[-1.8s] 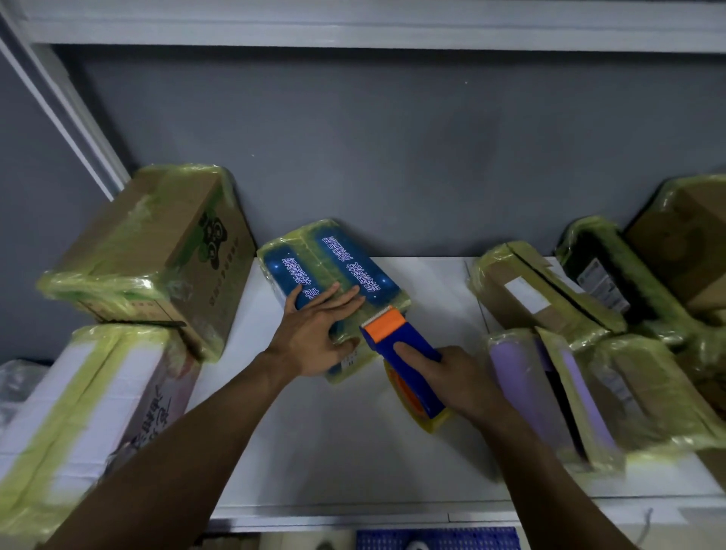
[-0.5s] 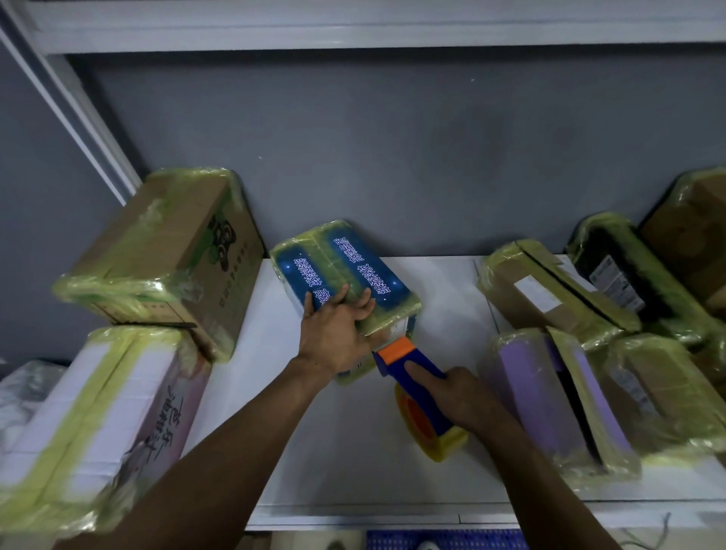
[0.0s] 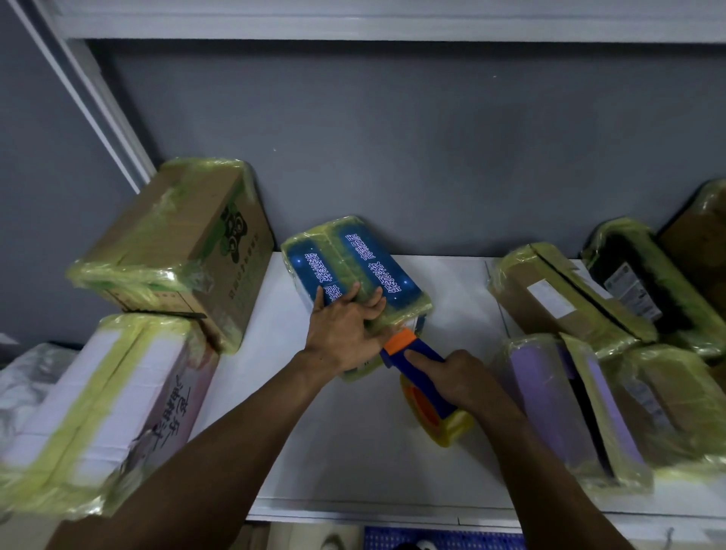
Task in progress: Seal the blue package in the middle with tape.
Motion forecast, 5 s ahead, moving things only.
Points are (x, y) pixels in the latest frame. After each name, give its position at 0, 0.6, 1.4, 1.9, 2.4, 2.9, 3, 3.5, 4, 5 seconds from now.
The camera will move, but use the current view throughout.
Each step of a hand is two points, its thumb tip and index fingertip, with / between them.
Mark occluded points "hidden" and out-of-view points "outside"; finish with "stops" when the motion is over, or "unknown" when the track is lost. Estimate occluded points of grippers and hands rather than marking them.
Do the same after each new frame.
blue and orange tape dispenser: (425, 381) (431, 374) (428, 345) (405, 345) (401, 352) (384, 358) (395, 358) (373, 354) (370, 331) (368, 324)
left hand: (398, 324)/(386, 294) (406, 328)/(384, 293) (349, 333)/(344, 287) (336, 310)/(351, 313) (347, 325)/(348, 315) (304, 333)/(312, 331) (277, 335)/(288, 330) (275, 333)/(275, 333) (276, 330)/(276, 330) (289, 326)/(286, 322)
right hand: (406, 349)/(435, 374) (415, 349)/(454, 374) (416, 344)/(428, 353) (402, 363)/(402, 346) (401, 375)/(408, 356) (382, 364)/(402, 364) (388, 358)/(411, 360) (359, 365)/(386, 352) (347, 335)/(380, 320) (334, 336)/(371, 301)

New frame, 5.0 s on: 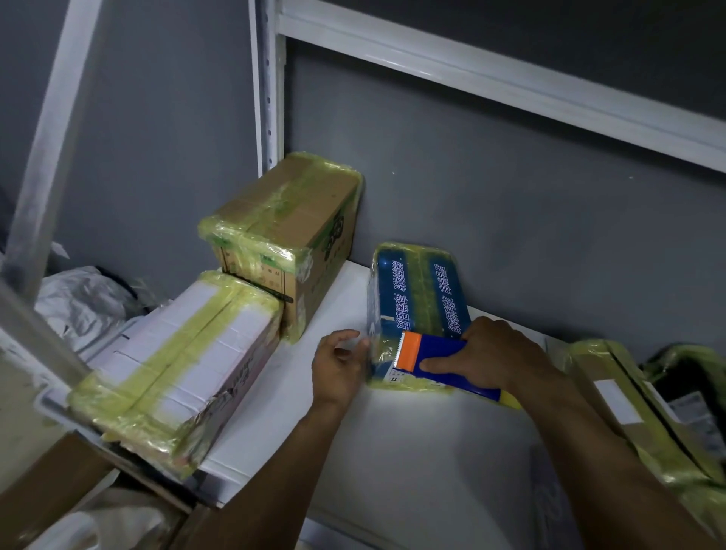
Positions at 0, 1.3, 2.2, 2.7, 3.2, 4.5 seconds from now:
blue and orange tape dispenser: (449, 364) (460, 370) (482, 367) (483, 367) (491, 375) (496, 397)
left hand: (366, 338)/(361, 333) (389, 359)/(388, 332) (408, 359)/(404, 334) (414, 364)/(416, 342) (408, 351)/(412, 336) (416, 386)/(435, 364)
right hand: (418, 365)/(452, 342) (434, 369)/(465, 359) (455, 368)/(497, 359) (453, 368)/(493, 357) (466, 379)/(501, 370) (469, 399)/(508, 395)

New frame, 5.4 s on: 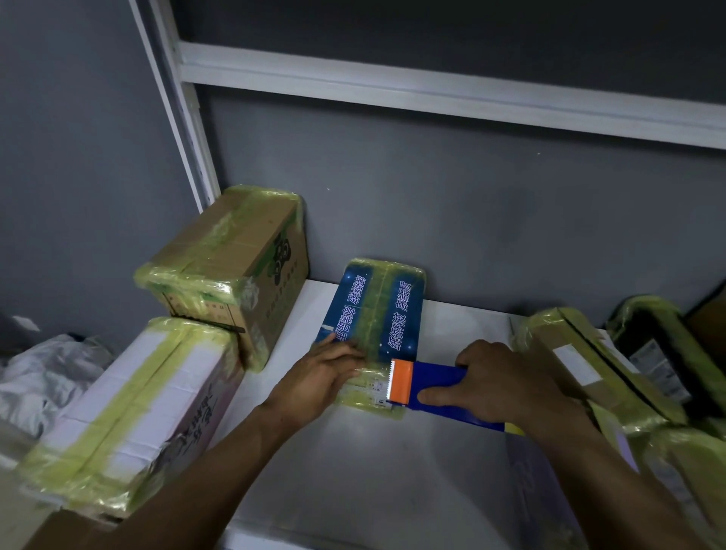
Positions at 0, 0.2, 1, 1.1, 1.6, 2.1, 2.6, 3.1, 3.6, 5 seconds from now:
blue package: (373, 327) (374, 327) (374, 328) (374, 328) (373, 330) (375, 332) (358, 329) (358, 327) stops
blue and orange tape dispenser: (442, 390) (445, 387) (455, 395) (454, 397) (452, 401) (448, 405) (461, 408) (461, 408) (462, 411) (441, 383)
left hand: (357, 373)/(367, 361) (364, 375)/(377, 360) (374, 378)/(377, 364) (373, 378)/(376, 366) (372, 395)/(386, 371) (372, 380)/(377, 371) (367, 393)/(376, 371) (373, 380)/(372, 373) (387, 386)/(372, 372) (396, 385)/(377, 339)
right hand: (413, 398)/(455, 378) (414, 393)/(457, 374) (428, 397)/(469, 386) (429, 401)/(469, 387) (424, 403)/(456, 387) (427, 408)/(457, 400) (439, 407)/(477, 410) (439, 412)/(477, 417) (438, 410)/(477, 413) (427, 375)/(464, 385)

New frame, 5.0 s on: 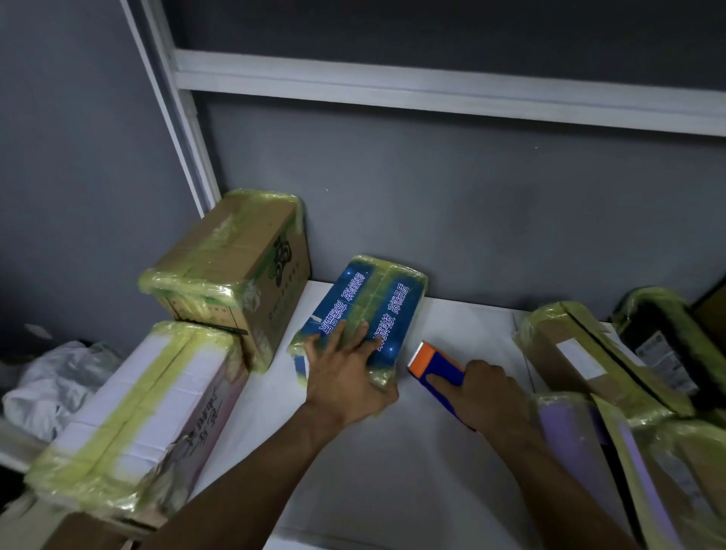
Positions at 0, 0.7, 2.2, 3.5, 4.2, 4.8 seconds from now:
blue package: (362, 322) (391, 346) (374, 332) (367, 326) stops
blue and orange tape dispenser: (444, 380) (472, 361) (429, 412) (388, 392) (387, 379) (391, 379)
left hand: (398, 383)/(378, 337) (350, 390)/(369, 346) (352, 372)/(356, 357) (293, 371)/(299, 374) (323, 374)/(307, 358) (335, 382)/(342, 363)
right hand: (429, 372)/(467, 382) (465, 352)/(491, 381) (422, 413)/(443, 420) (369, 401)/(402, 382) (358, 387)/(401, 347) (365, 386)/(405, 349)

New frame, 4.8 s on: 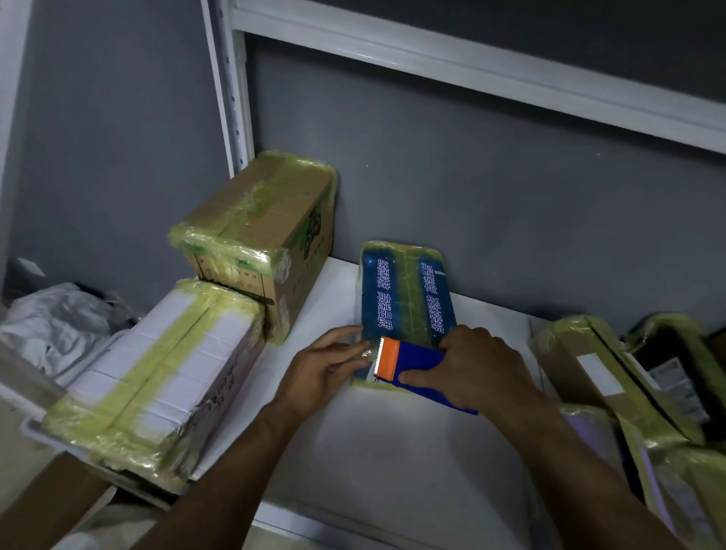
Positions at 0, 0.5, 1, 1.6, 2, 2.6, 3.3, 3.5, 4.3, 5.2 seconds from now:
blue package: (405, 310) (407, 312) (410, 312) (402, 311) (402, 311) (399, 309) (395, 311) (395, 312) (386, 306) (379, 302)
blue and orange tape dispenser: (423, 371) (465, 375) (464, 370) (485, 377) (482, 378) (478, 379) (478, 387) (475, 387) (475, 392) (442, 376)
left hand: (361, 365)/(369, 346) (359, 356)/(365, 345) (387, 368)/(387, 343) (356, 355)/(378, 336) (349, 361)/(399, 336) (401, 363)/(416, 342) (382, 374)/(412, 353) (409, 369)/(410, 356) (395, 359)/(391, 348) (408, 366)/(401, 340)
right hand: (398, 374)/(437, 342) (437, 376)/(477, 364) (438, 376)/(476, 346) (458, 378)/(496, 367) (454, 381)/(491, 362) (454, 379)/(490, 376) (456, 385)/(490, 377) (451, 386)/(484, 377) (454, 391)/(490, 384) (423, 375)/(462, 367)

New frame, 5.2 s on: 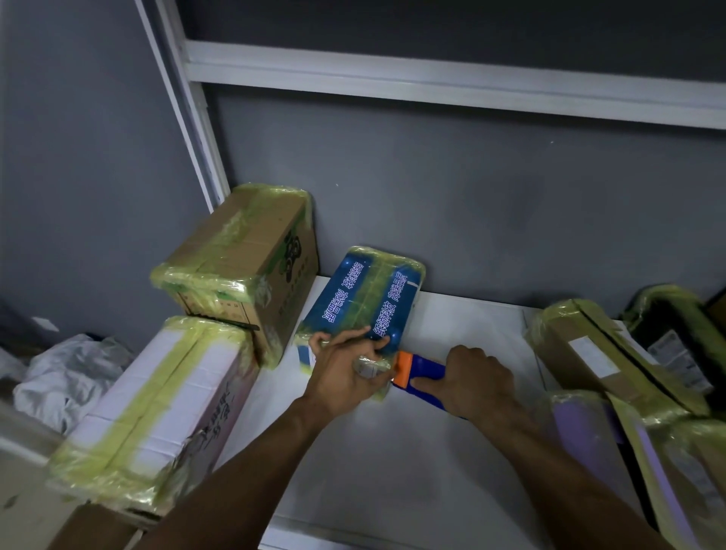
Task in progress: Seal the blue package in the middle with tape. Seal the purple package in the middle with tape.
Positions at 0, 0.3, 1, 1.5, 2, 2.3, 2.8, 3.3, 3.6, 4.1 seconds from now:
blue package: (363, 314) (367, 319) (339, 292) stops
blue and orange tape dispenser: (430, 379) (432, 377) (466, 365) (565, 389) outside outside (640, 492) (513, 415) (452, 392) (453, 393)
purple package: (613, 467) (613, 467) (613, 467) (613, 467) outside outside outside (507, 533) (460, 508) (459, 485)
left hand: (394, 373)/(385, 348) (398, 378)/(388, 357) (374, 330)/(365, 304) (459, 390)/(455, 362) (692, 519)/(598, 439) (644, 523)/(598, 462) (443, 438)/(467, 423) (418, 447)/(421, 423) (399, 437)/(394, 409) (411, 426)/(398, 398)
right hand: (412, 380)/(450, 367) (416, 375)/(451, 371) (454, 357)/(485, 381) (567, 373)/(572, 422) outside outside (661, 478)/(632, 499) (513, 387)/(552, 435) (435, 360)/(474, 397) (431, 363)/(470, 390)

